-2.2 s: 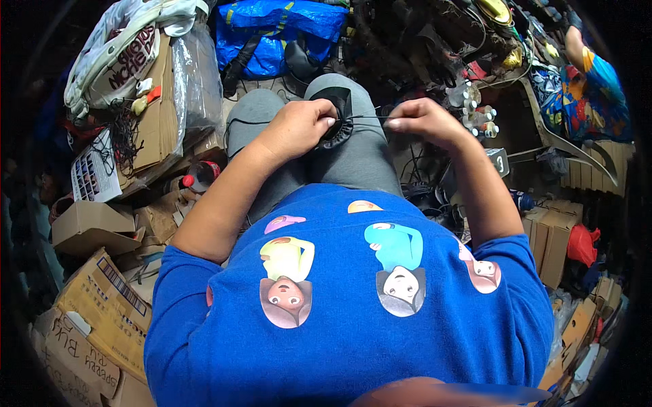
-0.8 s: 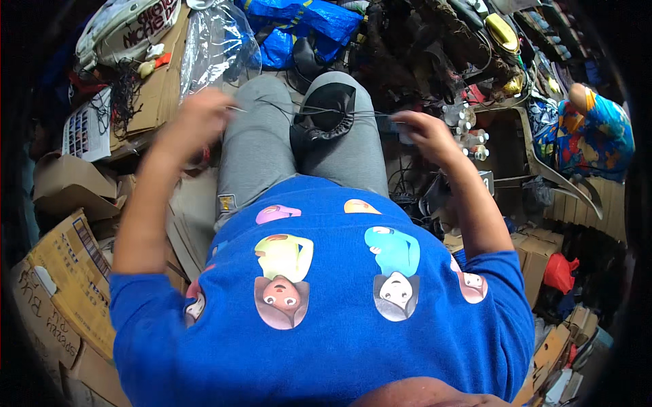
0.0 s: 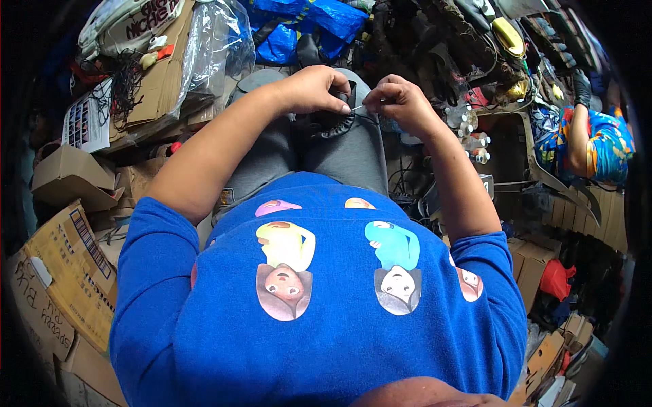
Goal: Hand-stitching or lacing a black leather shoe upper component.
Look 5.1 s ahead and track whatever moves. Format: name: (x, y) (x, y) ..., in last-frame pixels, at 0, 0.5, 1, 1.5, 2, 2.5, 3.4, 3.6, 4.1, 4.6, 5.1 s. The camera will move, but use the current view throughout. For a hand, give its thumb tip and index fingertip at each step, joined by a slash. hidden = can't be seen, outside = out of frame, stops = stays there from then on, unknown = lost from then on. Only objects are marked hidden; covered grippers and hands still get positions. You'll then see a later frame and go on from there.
black leather shoe upper: (328, 115) (331, 115) (329, 117) (328, 112) (328, 112) (341, 116) (321, 118) stops
black stitching thread with needles: (357, 109) (354, 114) (347, 105) (354, 108) (367, 112) (377, 137) (373, 133) (344, 129) (352, 135) stops
left hand: (346, 110)/(344, 94) (344, 114)/(352, 108) (336, 115)/(352, 108) (272, 90)/(267, 89) (257, 45)/(268, 67) (334, 141)/(335, 124) (342, 116)/(339, 104) (344, 117)/(343, 108) (344, 115)/(344, 111) (333, 116)/(346, 112) (337, 115)/(348, 114)
right hand: (374, 109)/(369, 103) (367, 126)/(359, 115) (365, 116)/(355, 113) (378, 98)/(381, 98) (419, 118)/(407, 117) (356, 107)/(369, 103) (448, 131)/(451, 126) (354, 128)/(359, 121) (381, 136)/(386, 138) (370, 135)/(358, 126) (366, 142)/(356, 129)

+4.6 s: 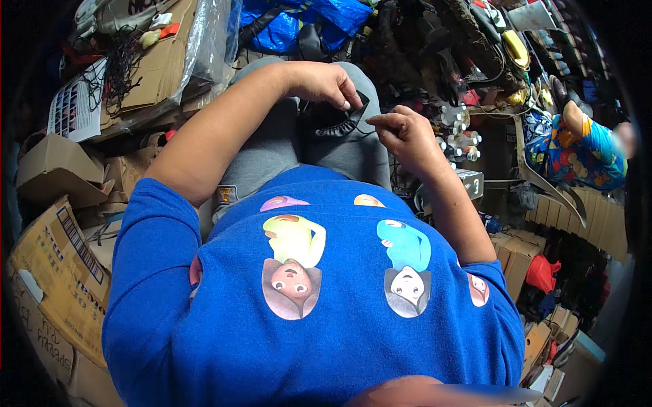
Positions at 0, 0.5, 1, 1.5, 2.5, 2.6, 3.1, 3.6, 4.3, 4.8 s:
black stitching thread with needles: (363, 131) (362, 131) (363, 124) (359, 119) (325, 101) (332, 103) (350, 110) stops
left hand: (346, 111)/(357, 107) (349, 110)/(359, 108) (349, 115)/(359, 108) (340, 105)/(350, 91) (304, 116)/(314, 106) (310, 110)/(318, 101) (322, 107)/(337, 103) (324, 111)/(338, 106) (330, 112)/(343, 104) (341, 114)/(342, 107)
right hand: (383, 132)/(371, 122) (377, 138)/(368, 124) (375, 128)/(364, 121) (365, 122)/(364, 110) (369, 128)/(362, 117) (370, 133)/(361, 119) (376, 119)/(363, 111) (379, 123)/(364, 113) (370, 124)/(360, 111) (358, 114)/(356, 105)

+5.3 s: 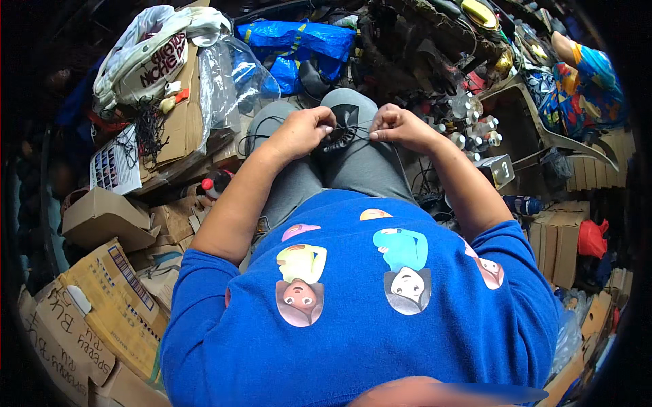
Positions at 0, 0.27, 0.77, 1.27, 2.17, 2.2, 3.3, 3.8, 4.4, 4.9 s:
black stitching thread with needles: (359, 132) (369, 125) (351, 132) (355, 130) (367, 125) (365, 125) (356, 130) (357, 125) (370, 122) (364, 127)
left hand: (326, 131)/(330, 125) (334, 132)/(341, 127) (326, 136)/(330, 130) (251, 88)/(255, 89) (272, 118)/(277, 100) (291, 121)/(296, 102) (344, 132)/(358, 125) (337, 122)/(336, 107) (311, 87)/(319, 97) (250, 106)/(253, 83)
right hand: (373, 137)/(375, 132) (396, 106)/(397, 106) (365, 129)/(365, 129) (389, 60)/(377, 65) (425, 140)/(415, 131) (415, 135)/(406, 126) (375, 135)/(363, 131) (363, 123)/(362, 124) (410, 89)/(406, 104) (424, 130)/(421, 119)

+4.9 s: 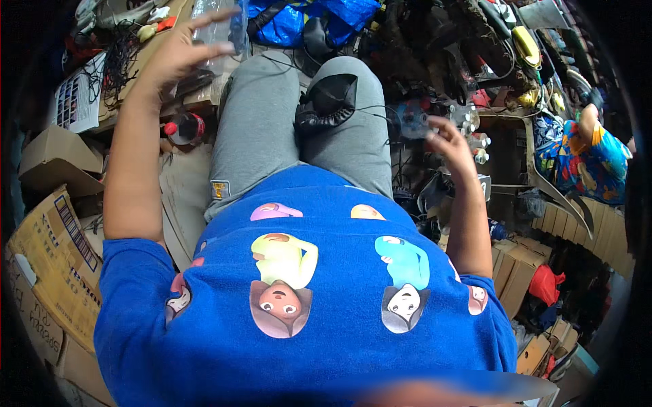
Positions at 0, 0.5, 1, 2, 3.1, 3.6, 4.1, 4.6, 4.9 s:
black stitching thread with needles: (364, 109) (364, 121) (373, 126) (372, 126) (351, 105) (305, 91) (345, 102) stops
left hand: (239, 50)/(251, 24) (360, 107)/(351, 98) (350, 99)/(356, 94) (341, 102)/(355, 98) (347, 102)/(355, 96) (197, 71)/(206, 62) (316, 98)/(331, 91) (320, 103)/(333, 99) (329, 104)/(342, 98)
right hand: (424, 130)/(423, 118) (374, 132)/(388, 137) (383, 124)/(371, 108) (385, 123)/(373, 112) (365, 117)/(357, 106) (371, 131)/(358, 112) (375, 125)/(359, 109) (381, 118)/(361, 106) (371, 119)/(357, 104)

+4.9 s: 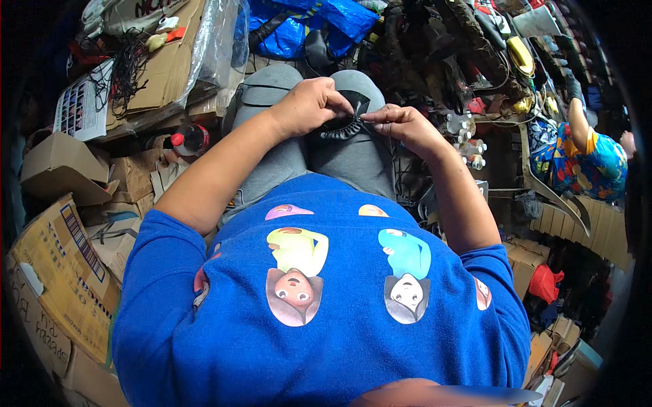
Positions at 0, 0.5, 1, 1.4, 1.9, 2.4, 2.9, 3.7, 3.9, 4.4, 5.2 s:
black stitching thread with needles: (357, 117) (359, 121) (375, 133) (392, 124) (367, 121) (406, 158) (361, 129) (370, 125) (368, 127) (362, 127) (360, 130)
left hand: (337, 117)/(350, 112) (345, 120)/(348, 112) (332, 116)/(333, 111) (340, 114)/(344, 110) (272, 113)/(287, 108) (349, 135)/(345, 145) (80, 51)/(80, 39) (352, 118)/(355, 108) (355, 118)/(359, 110) (352, 121)/(361, 113) (345, 124)/(362, 122)
right hand: (376, 131)/(363, 117) (363, 122)/(362, 114) (379, 130)/(379, 131) (407, 102)/(411, 98) (393, 123)/(396, 123) (372, 91)/(357, 102) (485, 191)/(485, 185) (376, 119)/(369, 111) (367, 126)/(366, 118) (370, 130)/(367, 122) (375, 121)/(367, 122)

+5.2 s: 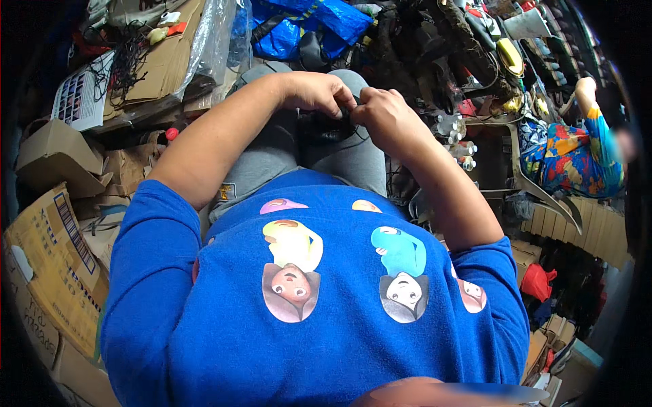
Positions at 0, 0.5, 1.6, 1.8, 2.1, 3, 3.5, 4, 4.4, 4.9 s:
black leather shoe upper: (328, 120) (327, 116) (328, 114) (337, 118) (343, 129) (332, 120) stops
black stitching thread with needles: (352, 122) (348, 118) (391, 145) (391, 145) (391, 145) (368, 120) (390, 122) (375, 124) (368, 125) (369, 127)
left hand: (337, 121)/(354, 119) (341, 107)/(346, 94) (300, 124)/(307, 103) (320, 143)/(332, 130) (329, 152)/(340, 141) (350, 108)/(351, 100) (360, 116)/(354, 111) (347, 117)/(357, 115) (344, 117)/(358, 116) (355, 118)/(363, 116)
right hand: (366, 117)/(359, 119) (357, 120)/(358, 116) (383, 105)/(380, 81) (348, 111)/(357, 104) (359, 123)/(368, 124) (356, 118)/(367, 121) (396, 152)/(407, 162) (379, 135)/(370, 128) stops

